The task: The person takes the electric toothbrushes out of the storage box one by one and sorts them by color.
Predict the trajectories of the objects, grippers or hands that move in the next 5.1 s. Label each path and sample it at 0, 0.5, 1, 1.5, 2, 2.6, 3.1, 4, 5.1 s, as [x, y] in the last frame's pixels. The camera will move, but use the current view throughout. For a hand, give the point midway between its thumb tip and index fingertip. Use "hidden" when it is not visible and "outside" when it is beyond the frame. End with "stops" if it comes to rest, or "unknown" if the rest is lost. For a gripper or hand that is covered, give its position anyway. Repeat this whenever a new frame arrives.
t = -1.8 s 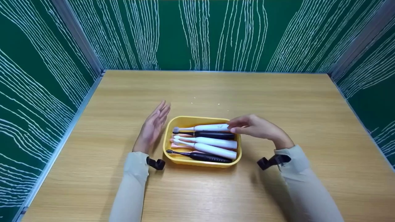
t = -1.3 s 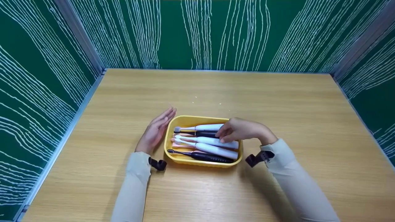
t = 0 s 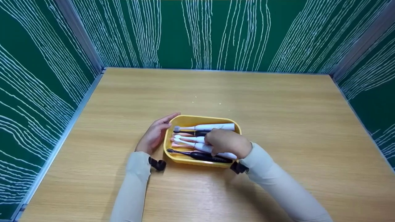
white electric toothbrush: [206, 148] [205, 148] [205, 148] [205, 149] [206, 149] [207, 147] [207, 143] [211, 125] [232, 101]
right hand: [221, 151] [220, 152] [220, 151] [221, 150] [221, 150] [223, 148] [222, 145] [224, 130] [241, 107]

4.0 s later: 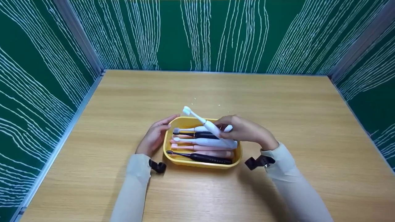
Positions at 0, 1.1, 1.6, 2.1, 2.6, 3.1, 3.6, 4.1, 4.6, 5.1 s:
white electric toothbrush: [210, 126] [231, 103] [242, 95] [246, 93] [243, 93] [240, 95] [240, 97] stops
right hand: [223, 131] [240, 108] [248, 100] [252, 96] [249, 96] [247, 98] [247, 100] stops

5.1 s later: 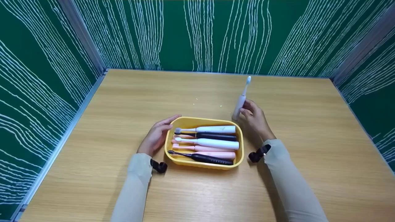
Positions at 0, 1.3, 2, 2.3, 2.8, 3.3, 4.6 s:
right hand: [249, 103] [266, 97] [249, 100] [241, 103] [228, 112] [223, 120] [223, 128]

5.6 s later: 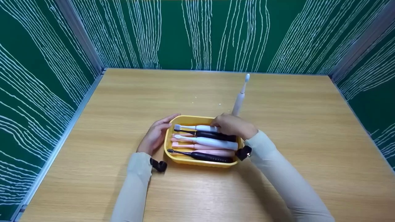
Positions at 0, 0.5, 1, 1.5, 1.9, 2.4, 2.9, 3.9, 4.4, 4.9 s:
white electric toothbrush with grey bristles: [206, 128] [206, 128] [207, 128] [207, 127] [206, 126] [206, 122] [208, 115] [221, 101] [232, 97] [246, 94]
right hand: [221, 128] [222, 129] [221, 128] [223, 129] [224, 128] [224, 125] [225, 119] [236, 109] [244, 105] [254, 101]

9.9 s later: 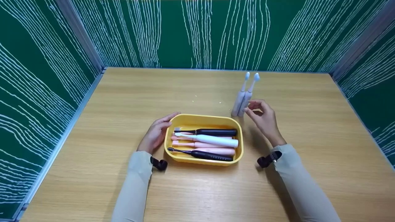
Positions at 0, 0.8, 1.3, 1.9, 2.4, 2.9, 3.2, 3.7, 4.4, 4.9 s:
right hand: [255, 105] [233, 120] [226, 132] [223, 137] [225, 135] [224, 137] [224, 138] [224, 146] [226, 147] [228, 146]

